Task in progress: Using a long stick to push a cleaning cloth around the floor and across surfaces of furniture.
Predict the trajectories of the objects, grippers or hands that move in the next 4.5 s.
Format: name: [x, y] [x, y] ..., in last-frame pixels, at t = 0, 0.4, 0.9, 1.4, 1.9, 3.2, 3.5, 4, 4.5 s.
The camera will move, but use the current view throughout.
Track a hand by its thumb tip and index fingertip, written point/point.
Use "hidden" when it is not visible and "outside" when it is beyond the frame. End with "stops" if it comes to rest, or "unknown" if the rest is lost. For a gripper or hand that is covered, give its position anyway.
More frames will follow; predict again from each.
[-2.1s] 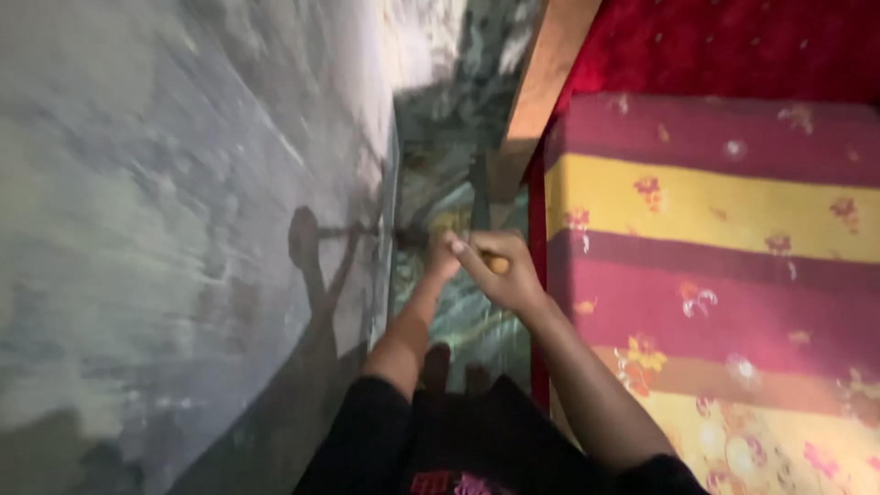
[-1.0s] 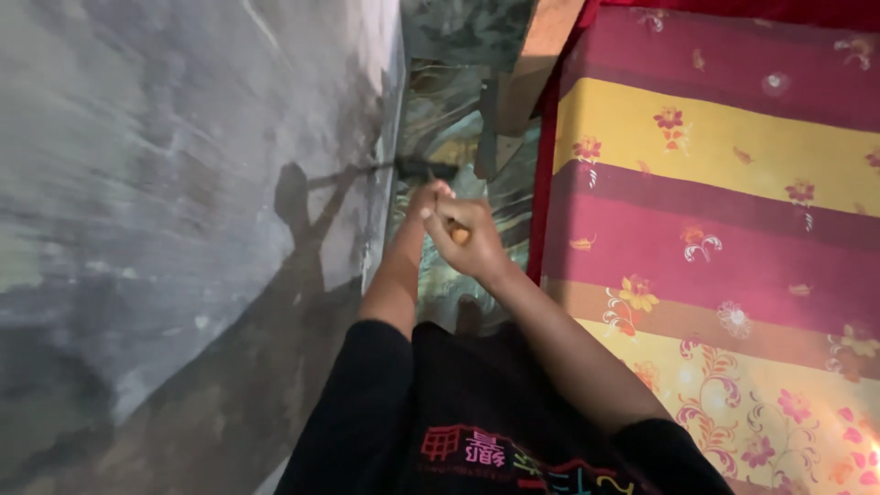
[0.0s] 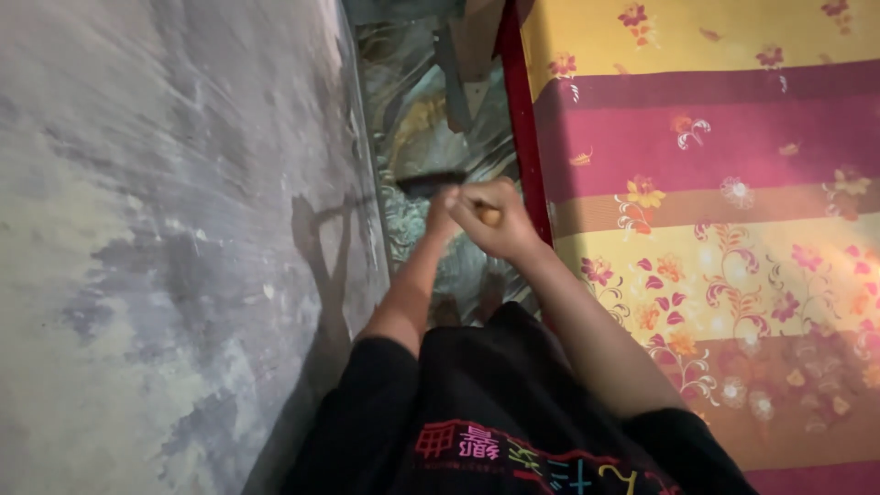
broom with yellow patterned handle and black head: [455, 203] [507, 211] [551, 188] [578, 150] [584, 161] [547, 61] [542, 142] [578, 149] [585, 187]
left hand: [472, 199]/[463, 199] [516, 210]/[507, 213] [547, 203]/[543, 191] [561, 166]/[550, 158] [582, 184]/[584, 182] [526, 123]/[521, 114] [522, 196]/[519, 194] [532, 204]/[535, 191] [523, 237]/[530, 232]
right hand: [450, 204]/[481, 219] [546, 197]/[569, 227] [585, 178]/[605, 195] [636, 140]/[656, 165] [646, 131]/[670, 153] outside/[588, 11] [586, 34]/[568, 66] [635, 44]/[608, 81] [659, 43]/[633, 66]

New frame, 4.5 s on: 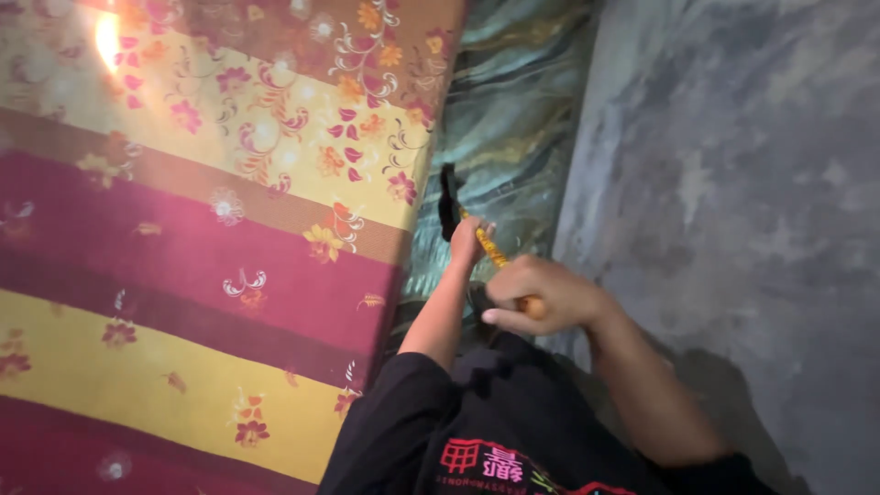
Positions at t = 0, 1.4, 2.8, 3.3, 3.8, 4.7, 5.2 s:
broom with yellow patterned handle and black head: [481, 237] [504, 277] [554, 283] [538, 304] [560, 271] [543, 28] [637, 103]
left hand: [498, 227]/[486, 229] [497, 289]/[490, 285] [535, 262]/[521, 264] [521, 295]/[513, 290] [534, 258]/[526, 258] [533, 63]/[525, 62] [600, 146]/[593, 135]
right hand: [489, 317]/[530, 303] [638, 249]/[637, 275] [632, 350]/[674, 358] [612, 332]/[637, 349] [679, 309]/[709, 330] outside [780, 71]/[779, 103]

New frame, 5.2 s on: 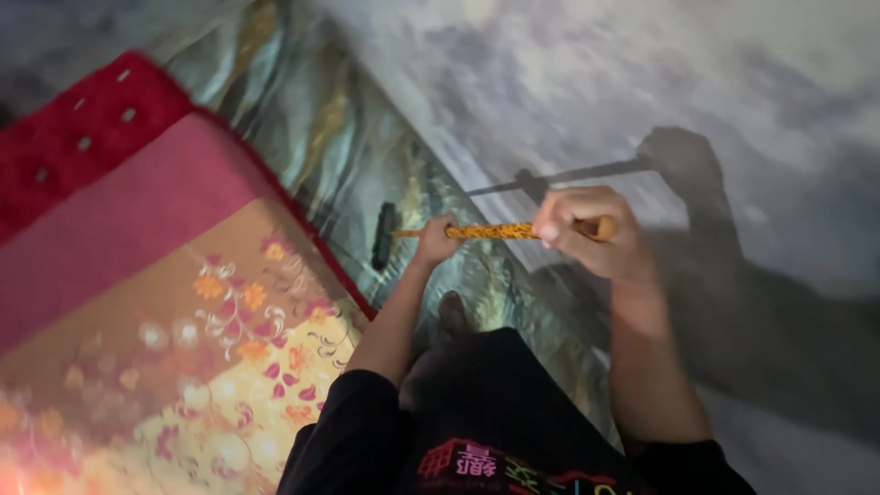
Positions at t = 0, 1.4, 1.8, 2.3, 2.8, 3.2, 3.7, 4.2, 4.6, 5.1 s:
broom with yellow patterned handle and black head: [462, 232] [499, 285] [578, 363] [493, 289] [588, 375] [523, 320] [506, 269] [437, 210] [431, 175] [423, 222]
left hand: [468, 232]/[455, 229] [480, 269]/[479, 264] [562, 374]/[569, 365] [490, 288]/[487, 273] [565, 370]/[564, 358] [514, 324]/[510, 322] [508, 282]/[503, 273] [453, 237]/[454, 230] [447, 197]/[448, 189] [456, 253]/[454, 250]
right hand: [542, 233]/[566, 244] [555, 351]/[570, 376] [621, 413]/[638, 446] [511, 328]/[538, 350] [651, 449]/[675, 484] [519, 373]/[557, 386] [557, 293]/[568, 330] [386, 187]/[411, 208] [443, 177]/[459, 208] [348, 184]/[386, 200]

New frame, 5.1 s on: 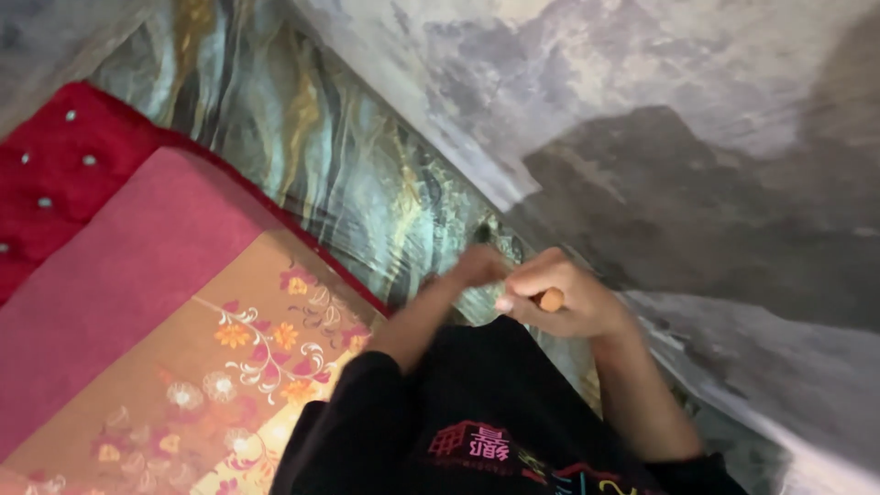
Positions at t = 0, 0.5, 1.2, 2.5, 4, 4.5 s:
broom with yellow patterned handle and black head: [503, 271] [439, 222] [444, 202] [380, 180] [363, 182] [259, 138]
left hand: [511, 275]/[505, 270] [436, 214]/[435, 208] [444, 199]/[442, 195] [395, 164]/[391, 164] [388, 197]/[382, 202] [295, 144]/[288, 146]
right hand: [496, 303]/[536, 311] [507, 282]/[536, 301] [450, 238]/[478, 252] [398, 234]/[426, 241] [304, 87]/[338, 81] [208, 123]/[237, 93]

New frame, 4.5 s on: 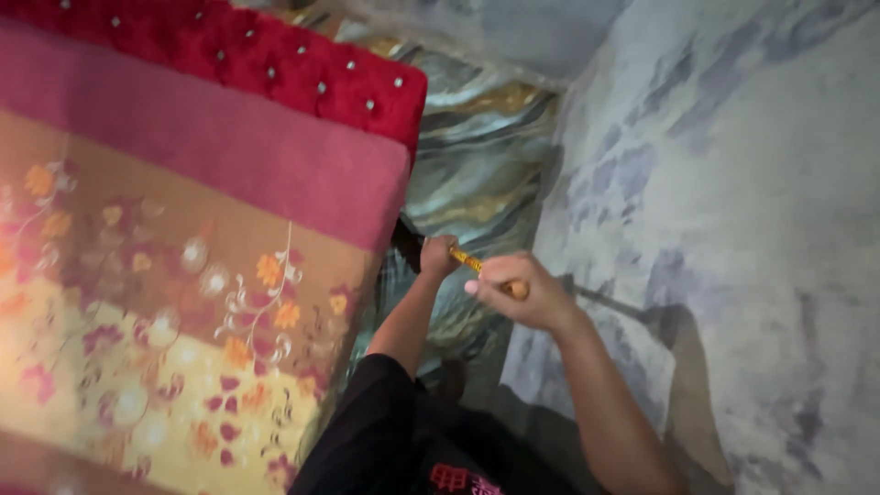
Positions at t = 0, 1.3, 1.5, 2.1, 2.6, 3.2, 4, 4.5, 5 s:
broom with yellow patterned handle and black head: [459, 256] [489, 313] [470, 248] [519, 348] [495, 238] [523, 345] [536, 332] [520, 244] [595, 268]
left hand: [461, 253]/[456, 249] [483, 337]/[488, 330] [465, 258]/[466, 253] [511, 375]/[510, 366] [485, 243]/[488, 240] [507, 370]/[517, 359] [521, 353]/[518, 344] [507, 253]/[509, 248] [555, 293]/[563, 280]
right hand: [469, 285]/[503, 294] [503, 288]/[530, 315] [475, 267]/[497, 296] [559, 306]/[553, 315] [505, 278]/[519, 310] [541, 295]/[539, 326] [601, 337]/[589, 367] [536, 251]/[540, 275] [699, 242]/[686, 263]

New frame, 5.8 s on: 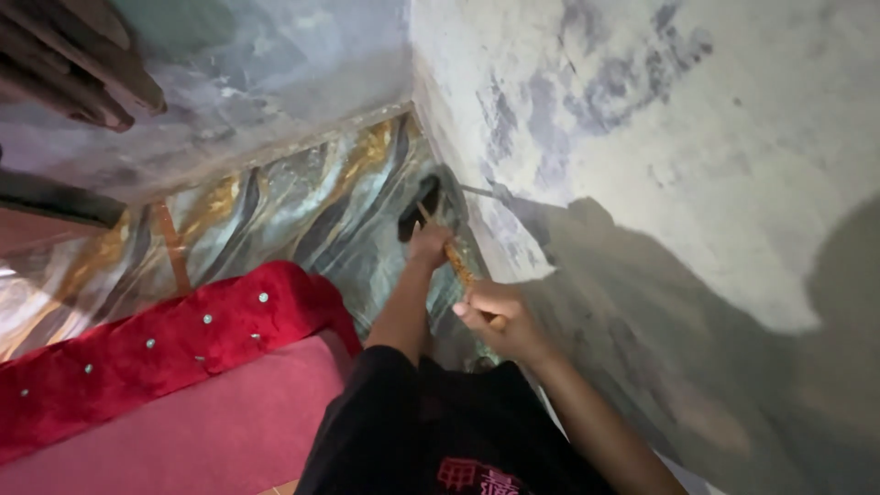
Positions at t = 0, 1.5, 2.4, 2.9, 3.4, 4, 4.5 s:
broom with yellow patterned handle and black head: [452, 256] [348, 261] [312, 216] [348, 277] [338, 232] [314, 208] [303, 167]
left hand: [453, 244]/[450, 240] [382, 247]/[376, 241] [354, 205]/[349, 204] [381, 276]/[365, 278] [364, 233]/[356, 235] [343, 206]/[331, 207] [336, 178]/[323, 173]
right hand: [458, 306]/[482, 318] [315, 305]/[346, 308] [281, 134]/[289, 113] [318, 198]/[315, 186] [307, 172]/[311, 167] [284, 183]/[295, 142] [253, 45]/[267, 50]

